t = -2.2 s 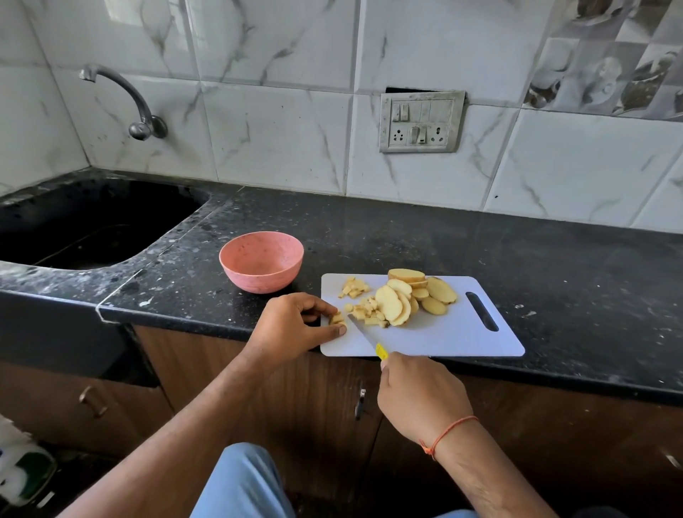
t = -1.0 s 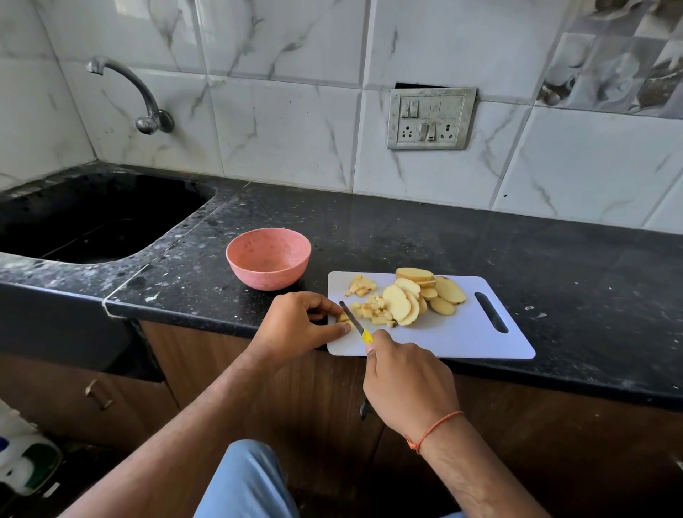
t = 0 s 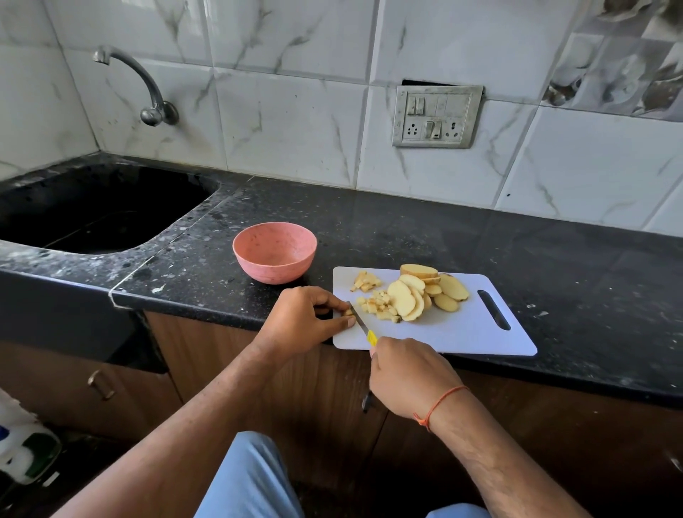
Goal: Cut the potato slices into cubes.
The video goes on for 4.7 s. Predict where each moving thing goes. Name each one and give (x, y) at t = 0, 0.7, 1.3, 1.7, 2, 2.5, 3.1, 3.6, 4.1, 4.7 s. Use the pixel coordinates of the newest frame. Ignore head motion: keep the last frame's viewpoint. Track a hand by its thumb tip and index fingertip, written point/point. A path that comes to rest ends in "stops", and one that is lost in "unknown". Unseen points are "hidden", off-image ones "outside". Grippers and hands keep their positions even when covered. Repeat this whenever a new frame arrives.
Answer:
small knife with yellow handle: (368, 332) (370, 336) (396, 353) (397, 306) (414, 289) (420, 287) (420, 287) (414, 290) (417, 286) (418, 285)
left hand: (352, 320)/(348, 306) (350, 319)/(349, 308) (351, 317)/(348, 307) (352, 314)/(350, 295) (353, 310)/(352, 302) (348, 281)/(351, 280) (412, 267)/(407, 278) (407, 266)/(401, 278) stops
right hand: (377, 354)/(379, 362) (385, 371)/(383, 371) (406, 370)/(415, 387) (410, 316)/(418, 342) (423, 298)/(415, 325) (430, 296)/(421, 321) (426, 302)/(423, 324) (421, 306)/(420, 319) (423, 300)/(421, 326) (427, 297)/(421, 323)

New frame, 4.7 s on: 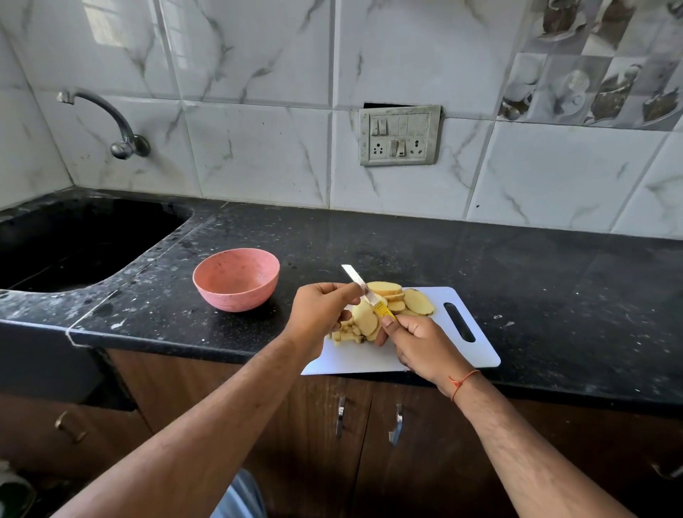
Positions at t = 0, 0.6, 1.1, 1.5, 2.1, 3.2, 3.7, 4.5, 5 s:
small knife with yellow handle: (377, 304) (397, 295) (397, 296) (398, 295) (339, 345) (358, 339) (345, 340) (337, 338) (346, 334)
oval potato slice: (363, 317) (363, 317) (365, 313) (347, 268) (303, 285) (315, 326) (316, 335) stops
left hand: (362, 290)/(360, 297) (340, 295)/(348, 288) (372, 327)/(363, 294) (346, 280)/(345, 268) (300, 300)/(311, 295) (318, 340)/(317, 305) (319, 353)/(311, 314) (317, 337)/(309, 317) (307, 357)/(309, 330)
right hand: (386, 315)/(382, 342) (403, 308)/(393, 334) (403, 308)/(393, 335) (405, 307)/(395, 333) (351, 358)/(344, 336) (369, 350)/(362, 319) (356, 350)/(349, 320) (346, 341)/(340, 313) (350, 342)/(349, 318)

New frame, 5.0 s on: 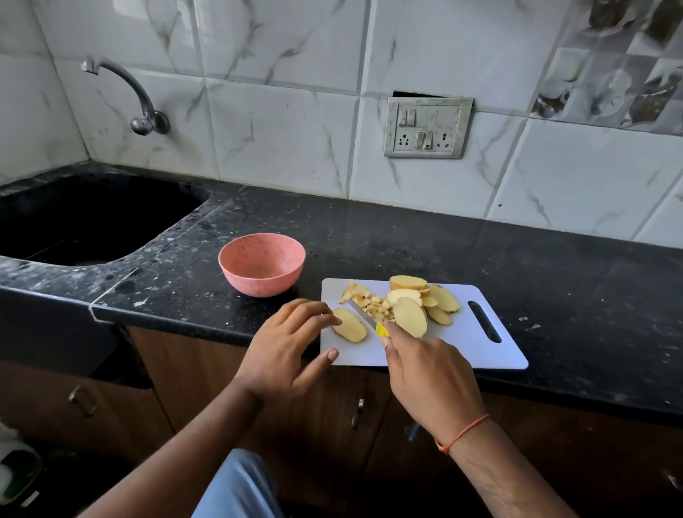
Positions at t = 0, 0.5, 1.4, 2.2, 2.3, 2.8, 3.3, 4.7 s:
small knife with yellow handle: (377, 327) (371, 328) (367, 335) (398, 357) (391, 346) (359, 329) (362, 340) (355, 331)
left hand: (334, 348)/(336, 320) (332, 362)/(340, 331) (334, 359)/(337, 332) stops
right hand: (382, 335)/(380, 311) (380, 338)/(373, 313) (385, 350)/(374, 319) (411, 372)/(398, 351) (401, 359)/(389, 332) (370, 340)/(360, 310) (381, 357)/(367, 317) (364, 344)/(356, 307)

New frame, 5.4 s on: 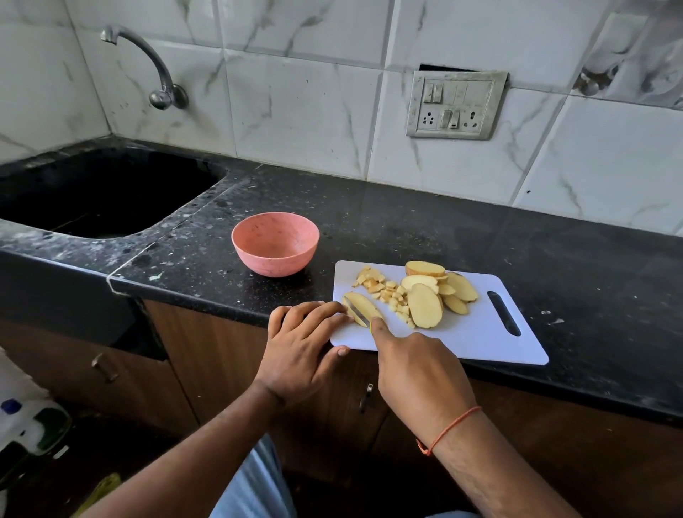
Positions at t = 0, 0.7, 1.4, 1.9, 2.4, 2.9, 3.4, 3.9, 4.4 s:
small knife with yellow handle: (369, 326) (411, 348) (420, 282) (416, 285) (403, 317) (400, 327) (396, 327) (398, 324) (396, 321)
left hand: (343, 340)/(343, 315) (343, 340)/(343, 319) (347, 315)/(382, 298) (362, 322)/(363, 293) (335, 319)/(350, 296) (330, 313)/(349, 293) (328, 309)/(348, 293) (341, 311)/(354, 293) (357, 322)/(353, 299)
right hand: (389, 338)/(377, 297) (427, 358)/(409, 337) (437, 295)/(429, 276) (434, 299)/(426, 281) (416, 328)/(408, 307) (408, 342)/(404, 312) (404, 342)/(401, 314) (405, 338)/(402, 309) (400, 333)/(397, 302)

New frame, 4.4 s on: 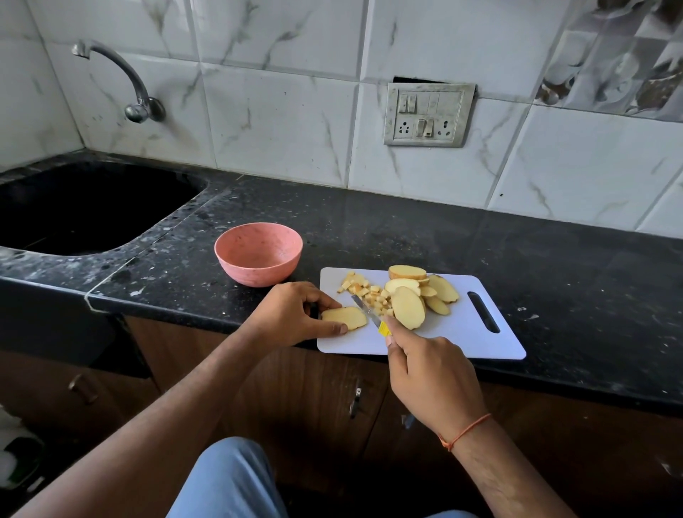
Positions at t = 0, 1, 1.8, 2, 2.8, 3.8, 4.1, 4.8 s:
small knife with yellow handle: (381, 325) (381, 353) (366, 328) (361, 324) (386, 354) (369, 352) (380, 366) (348, 327)
right hand: (385, 335)/(381, 306) (393, 370)/(384, 330) (374, 341)/(367, 306) (371, 336)/(364, 301) (391, 363)/(385, 327) (375, 366)/(369, 323) (392, 379)/(383, 335) (353, 337)/(348, 304)

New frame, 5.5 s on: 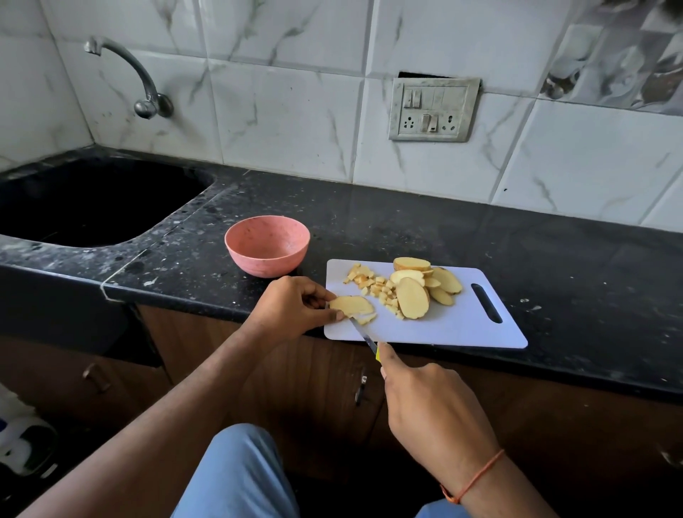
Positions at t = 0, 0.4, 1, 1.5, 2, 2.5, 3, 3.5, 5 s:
small knife with yellow handle: (376, 349) (372, 330) (349, 316) (356, 329) (393, 350) (441, 280) (443, 279) (446, 278) (456, 275)
oval potato slice: (351, 307) (352, 306) (352, 305) (352, 307) (353, 307) (348, 304) (368, 296) (373, 295) hidden
left hand: (343, 315)/(333, 298) (338, 317)/(332, 296) (337, 315)/(331, 301) (338, 314)/(332, 299) (337, 314)/(333, 299) (339, 313)/(332, 298) (364, 304)/(357, 290) (347, 322)/(347, 308) (418, 315)/(406, 276)
right hand: (385, 364)/(379, 321) (375, 339)/(373, 302) (355, 329)/(351, 294) (363, 346)/(358, 306) (407, 362)/(394, 325) (463, 290)/(452, 274) (463, 288)/(452, 275) (466, 287)/(457, 272) (474, 283)/(466, 273)

